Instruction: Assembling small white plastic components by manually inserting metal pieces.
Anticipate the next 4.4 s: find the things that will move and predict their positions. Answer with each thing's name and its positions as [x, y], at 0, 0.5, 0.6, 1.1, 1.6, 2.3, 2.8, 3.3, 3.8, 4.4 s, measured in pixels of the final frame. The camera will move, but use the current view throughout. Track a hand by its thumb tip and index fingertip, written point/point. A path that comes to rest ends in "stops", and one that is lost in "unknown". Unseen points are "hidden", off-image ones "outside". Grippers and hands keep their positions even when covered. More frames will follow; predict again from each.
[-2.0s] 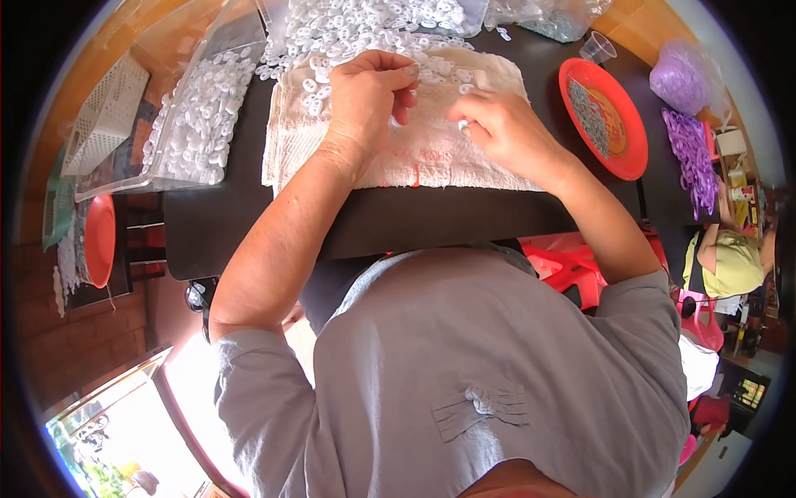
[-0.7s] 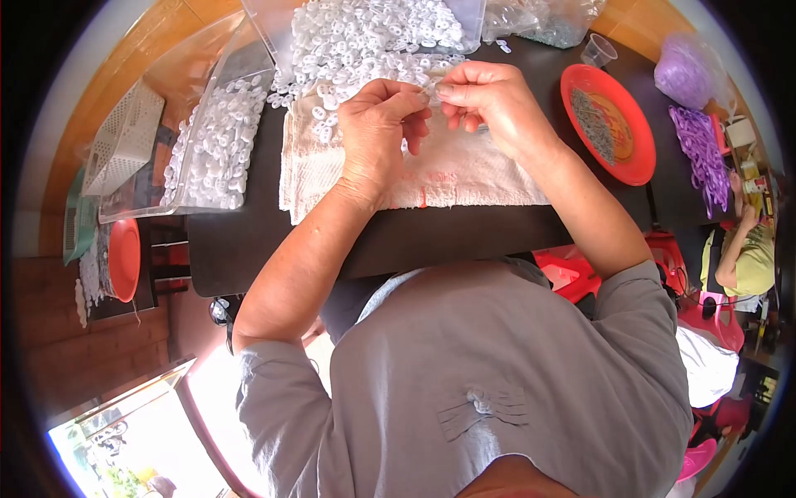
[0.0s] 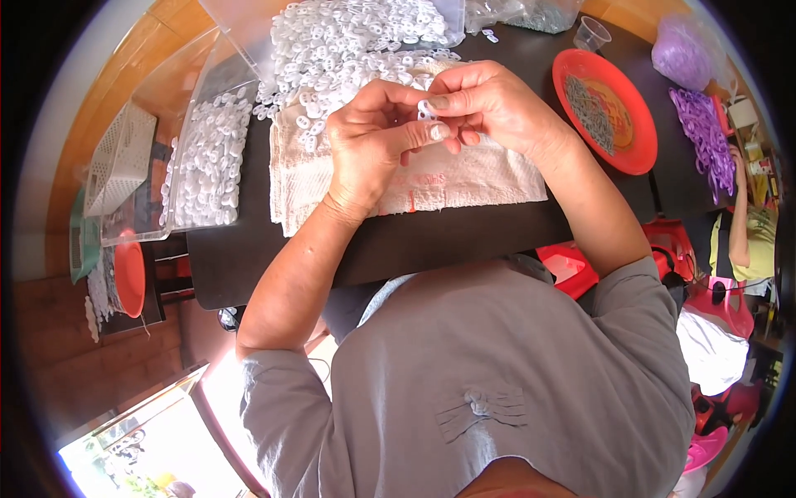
white oval plastic cap: [425, 110] [428, 118] [424, 109] [426, 113] [425, 112] [424, 125] [431, 126] [432, 142] [441, 128] [454, 108]
left hand: [439, 126]/[424, 104] [445, 133]/[428, 111] [446, 127]/[427, 101] [440, 129]/[424, 109] [447, 127]/[423, 111] [445, 144]/[426, 127] [405, 93]/[393, 69] [406, 86]/[401, 78] [400, 77]/[395, 68] [449, 130]/[447, 105]
right hand: [433, 100]/[431, 115] [434, 109]/[438, 123] [435, 101]/[437, 118] [434, 102]/[437, 120] [435, 100]/[433, 119] [434, 114]/[429, 131] [435, 122]/[448, 127] [455, 147]/[447, 138] [454, 145]/[444, 139] [461, 101]/[468, 121]

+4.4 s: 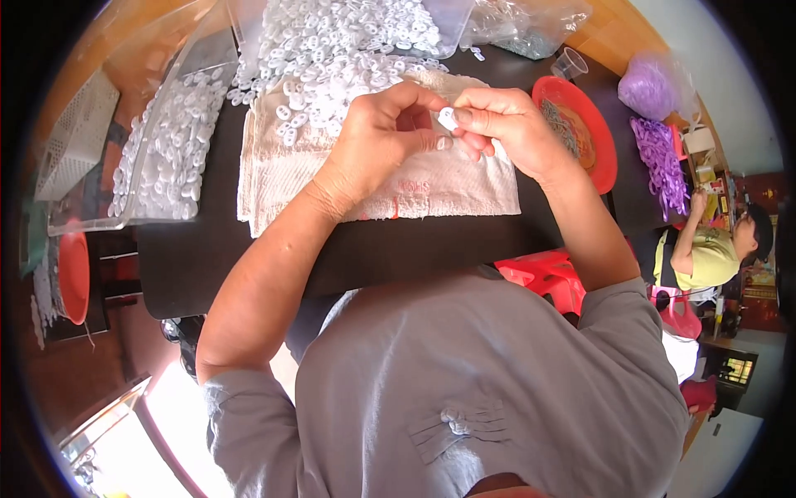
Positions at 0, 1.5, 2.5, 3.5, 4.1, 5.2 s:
right hand: [458, 112]/[458, 133] [444, 113]/[443, 112] [434, 106]/[433, 107] [439, 96]/[432, 95] [439, 105]/[428, 98] [438, 105]/[433, 103]

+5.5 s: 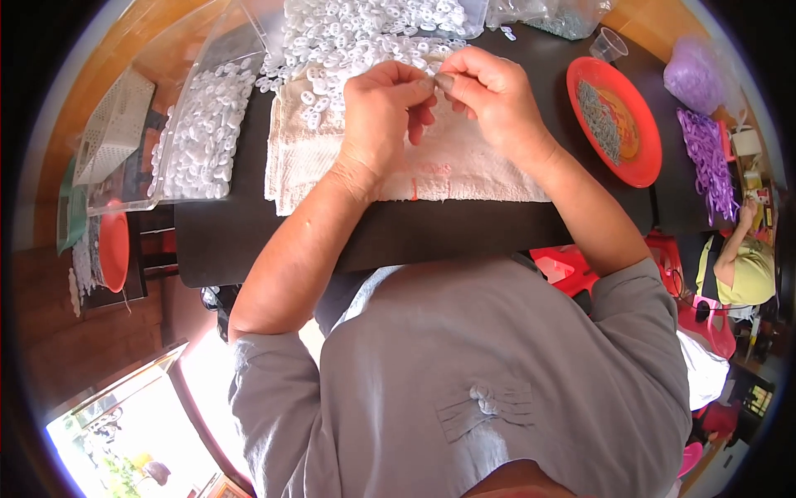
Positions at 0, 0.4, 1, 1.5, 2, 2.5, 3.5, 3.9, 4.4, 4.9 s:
white oval plastic base: hidden hidden hidden hidden hidden [422, 74] [433, 92] [424, 95] hidden hidden
white oval plastic cap: hidden hidden [430, 62] [432, 58] [435, 61] [427, 69] [434, 88] [424, 91] hidden hidden
left hand: [423, 79]/[427, 84] [366, 49]/[374, 52] [396, 61]/[398, 64] [409, 68]/[408, 70] [409, 69]/[410, 73] [414, 73]/[416, 76] [459, 101]/[439, 78] [446, 97]/[423, 82] [134, 59]/[123, 62] [326, 90]/[323, 78]
right hand: [445, 79]/[440, 79] [433, 89]/[436, 85] [431, 65]/[434, 70] [440, 56]/[439, 65] [441, 59]/[440, 68] [436, 68]/[434, 75] [440, 81]/[443, 103] [431, 80]/[439, 107] [486, 78]/[491, 78] [484, 101]/[478, 99]

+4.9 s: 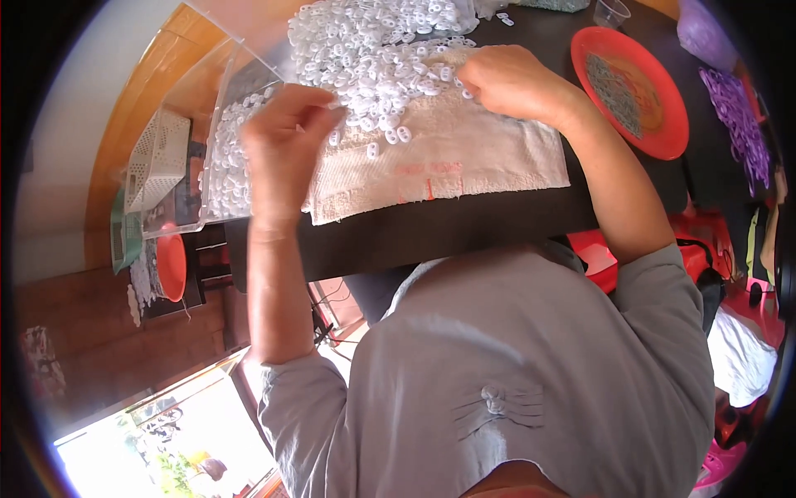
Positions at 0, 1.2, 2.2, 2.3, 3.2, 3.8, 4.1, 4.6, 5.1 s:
left hand: [332, 112]/[327, 103] [405, 94]/[415, 99] [416, 94]/[419, 97] [415, 94]/[418, 97] [419, 98]/[421, 103] [407, 89]/[416, 97] [364, 83]/[370, 90] [328, 131]/[327, 131] [330, 126]/[327, 128]
right hand: [491, 92]/[486, 91] [432, 87]/[427, 84] [441, 88]/[440, 82] [441, 89]/[440, 82] [446, 88]/[439, 81] [433, 93]/[427, 85] [434, 91]/[432, 86] [439, 117]/[432, 117] [437, 115]/[429, 115]

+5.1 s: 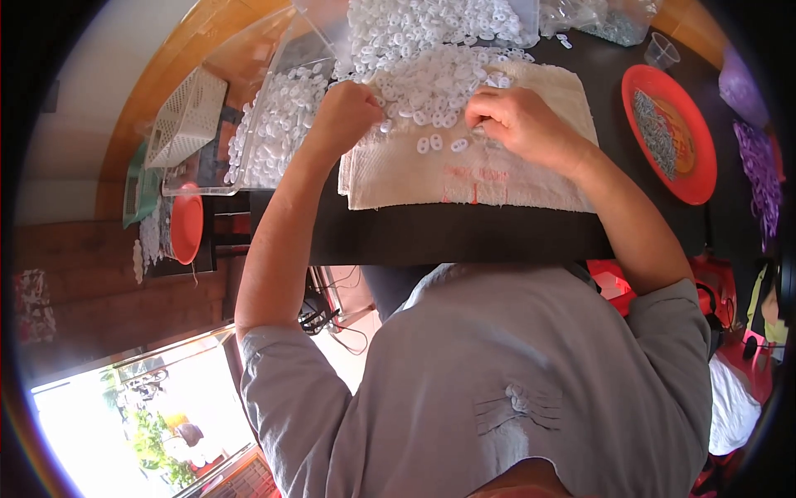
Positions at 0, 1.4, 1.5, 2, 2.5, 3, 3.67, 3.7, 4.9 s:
white oval plastic base: hidden [473, 98] [479, 86] [494, 79] [478, 80] [479, 82] [481, 86] [481, 87] hidden
left hand: [377, 113]/[374, 114] [467, 110]/[464, 94] [479, 101]/[473, 87] [491, 83]/[489, 84] [469, 80]/[471, 77] [470, 81]/[471, 80] [475, 87]/[476, 83] [475, 88]/[475, 84] [447, 74]/[450, 74]
right hand: [489, 123]/[482, 121] [487, 89]/[483, 87] [490, 83]/[487, 80] [504, 71]/[502, 64] [492, 80]/[490, 77] [491, 78]/[486, 78] [493, 83]/[493, 78] [493, 83]/[493, 78] [476, 115]/[475, 111]

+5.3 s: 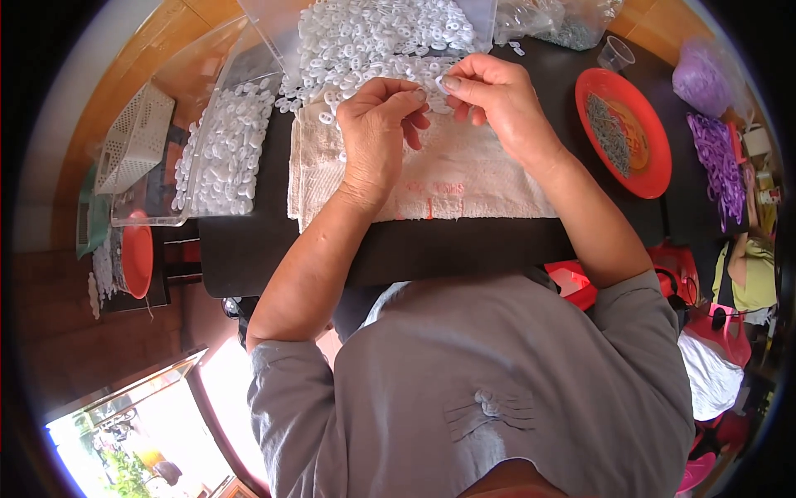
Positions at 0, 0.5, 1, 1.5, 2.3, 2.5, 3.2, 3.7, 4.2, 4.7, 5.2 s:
white oval plastic base: hidden hidden hidden [431, 102] [435, 98] [441, 109] [440, 114] [442, 115] [441, 126] [438, 116] hidden
white oval plastic cap: [442, 83] [435, 90] [434, 91] [439, 95] [437, 94] [443, 99] [439, 110] [441, 112] [441, 123] [438, 113] hidden
left hand: [418, 92]/[420, 92] [418, 96]/[420, 95] [425, 97]/[423, 94] [446, 109]/[437, 88] [439, 114]/[436, 82] [452, 119]/[445, 83] [457, 127]/[445, 106] [461, 131]/[442, 106] [463, 138]/[443, 117] [463, 133]/[439, 109] [271, 51]/[239, 49]
right hand: [448, 80]/[445, 87] [442, 86]/[439, 91] [442, 87]/[440, 94] [447, 89]/[444, 102] [449, 95]/[448, 105] [453, 94]/[454, 106] [447, 104]/[442, 117] [448, 102]/[443, 119] [449, 112]/[448, 131] [448, 104]/[446, 123] [459, 125]/[458, 122]

